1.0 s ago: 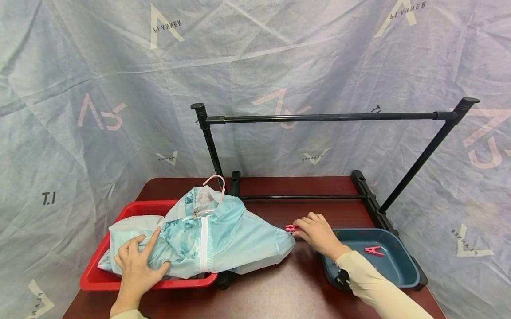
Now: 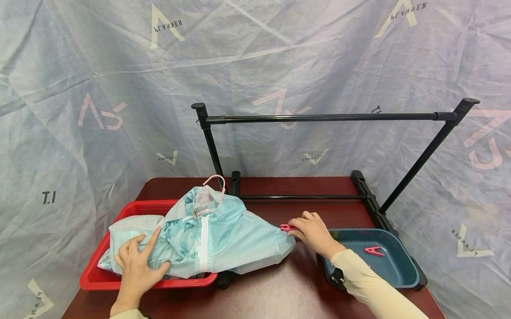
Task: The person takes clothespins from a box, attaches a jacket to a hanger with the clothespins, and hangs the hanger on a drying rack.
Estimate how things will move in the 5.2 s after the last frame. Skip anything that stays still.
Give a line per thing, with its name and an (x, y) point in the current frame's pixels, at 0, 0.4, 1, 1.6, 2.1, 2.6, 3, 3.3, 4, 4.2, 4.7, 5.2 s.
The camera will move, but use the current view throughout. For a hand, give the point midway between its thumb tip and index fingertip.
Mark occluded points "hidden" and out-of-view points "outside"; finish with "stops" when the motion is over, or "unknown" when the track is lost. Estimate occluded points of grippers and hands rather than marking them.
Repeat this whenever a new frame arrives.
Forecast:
pink clothespin: (286, 228) (283, 228) (278, 227) (274, 227) (272, 227) (270, 226) stops
right hand: (289, 231) (285, 231) (280, 231) (277, 230) (275, 231) (272, 231) (270, 231) stops

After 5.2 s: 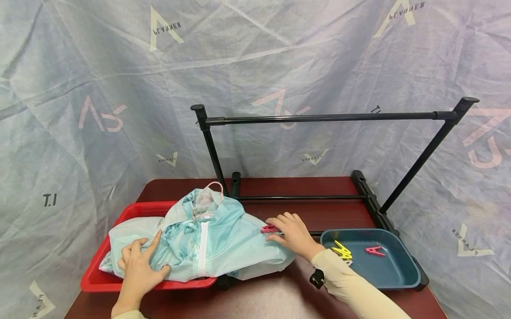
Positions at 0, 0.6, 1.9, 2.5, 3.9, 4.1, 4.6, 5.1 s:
pink clothespin: (268, 229) (268, 229) (269, 220) (270, 218) (272, 217) (273, 217) (276, 218) (281, 218)
right hand: (267, 232) (264, 233) (261, 243) (260, 243) (264, 236) (264, 236) (268, 236) (273, 236)

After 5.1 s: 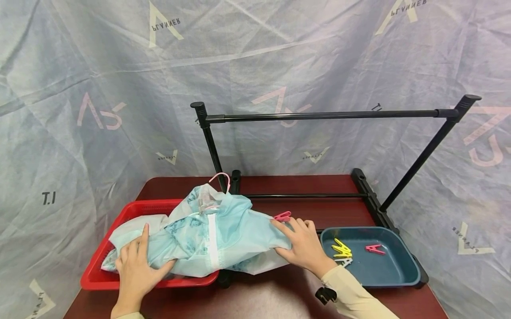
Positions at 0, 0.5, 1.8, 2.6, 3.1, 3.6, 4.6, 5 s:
pink clothespin: (282, 216) (287, 218) (301, 217) (309, 217) (311, 219) (312, 222) (320, 226) (320, 228)
light blue and white jacket: (210, 237) (214, 237) (223, 235) (231, 234) (233, 234) (234, 235) (240, 233) (241, 233)
pink hanger: (225, 189) (231, 189) (247, 184) (258, 182) (261, 182) (265, 183) (277, 183) (279, 185)
pale grey clothespin: (208, 207) (211, 205) (223, 194) (235, 187) (237, 186) (240, 186) (254, 183) (256, 183)
left hand: (159, 244) (160, 242) (164, 242) (168, 240) (168, 243) (170, 244) (179, 239) (179, 240)
right hand: (273, 234) (278, 235) (290, 234) (298, 234) (299, 235) (300, 237) (306, 239) (307, 240)

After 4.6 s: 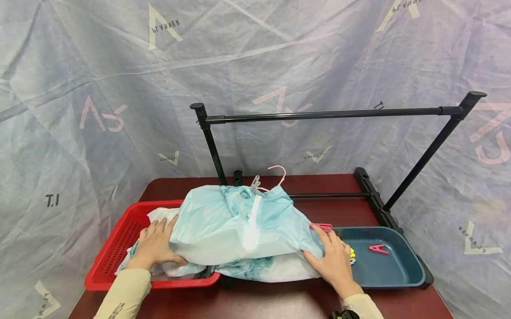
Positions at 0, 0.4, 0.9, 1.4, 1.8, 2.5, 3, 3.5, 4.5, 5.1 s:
pink clothespin: (322, 227) (322, 228) (323, 230) (325, 233) (326, 234) (326, 237) (326, 238) stops
pink hanger: (279, 183) (280, 185) (283, 187) (285, 188) (286, 189) (287, 190) (288, 192) (287, 194) stops
pale grey clothespin: (255, 183) (257, 183) (260, 184) (263, 185) (264, 186) (265, 187) (266, 188) (265, 190) stops
right hand: (308, 240) (309, 241) (310, 242) (311, 244) (311, 245) (312, 246) (312, 247) stops

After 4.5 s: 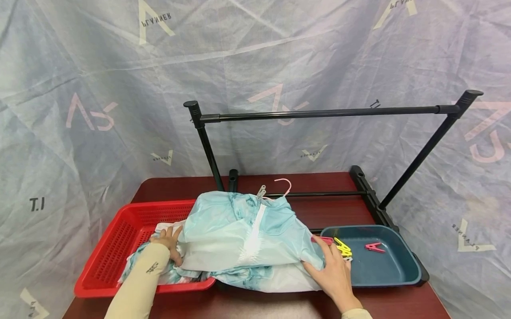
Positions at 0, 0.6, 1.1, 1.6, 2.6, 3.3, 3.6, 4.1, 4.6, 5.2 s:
pink clothespin: (323, 240) (322, 240) (322, 241) (321, 242) (325, 243) (327, 241) (328, 239) (331, 237) (335, 236) (345, 236)
light blue and white jacket: (245, 242) (245, 243) (246, 243) (244, 243) (245, 239) (245, 238) (245, 237) (248, 236) (251, 235) (261, 231)
pink hanger: (283, 196) (283, 197) (283, 197) (283, 197) (287, 196) (289, 194) (290, 192) (292, 190) (295, 189) (308, 187)
pale grey clothespin: (261, 192) (261, 193) (260, 193) (261, 193) (266, 190) (267, 187) (268, 186) (269, 184) (272, 182) (287, 178)
left hand: (180, 247) (179, 247) (174, 245) (176, 237) (171, 221) (169, 216) (171, 212) (181, 206) (190, 205) (193, 195)
right hand: (309, 251) (308, 251) (308, 252) (308, 252) (311, 252) (312, 250) (314, 248) (317, 247) (319, 246) (330, 245)

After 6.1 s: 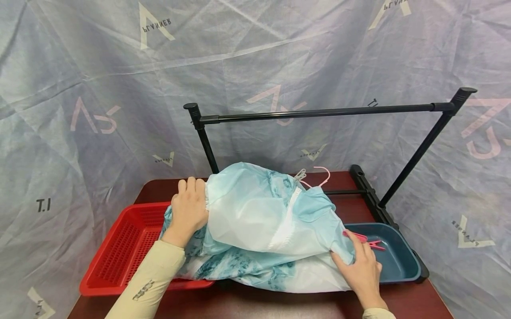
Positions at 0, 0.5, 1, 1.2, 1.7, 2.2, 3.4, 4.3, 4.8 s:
pink clothespin: (357, 236) (361, 236) (367, 236) (368, 236) (370, 236) (371, 236) (379, 236) (386, 236) (391, 238)
light blue and white jacket: (271, 228) (275, 227) (280, 226) (281, 226) (285, 227) (286, 227) (292, 230) (296, 233) (300, 234)
pink hanger: (319, 185) (324, 184) (329, 183) (332, 183) (334, 182) (335, 182) (343, 181) (349, 182) (355, 182)
pale grey clothespin: (299, 175) (305, 173) (310, 171) (312, 170) (316, 170) (317, 169) (323, 169) (329, 168) (334, 168)
left hand: (199, 194) (208, 194) (218, 194) (223, 194) (236, 198) (244, 204) (268, 213) (280, 219) (285, 220)
right hand: (340, 243) (345, 242) (349, 241) (350, 241) (352, 241) (353, 240) (361, 241) (367, 241) (372, 242)

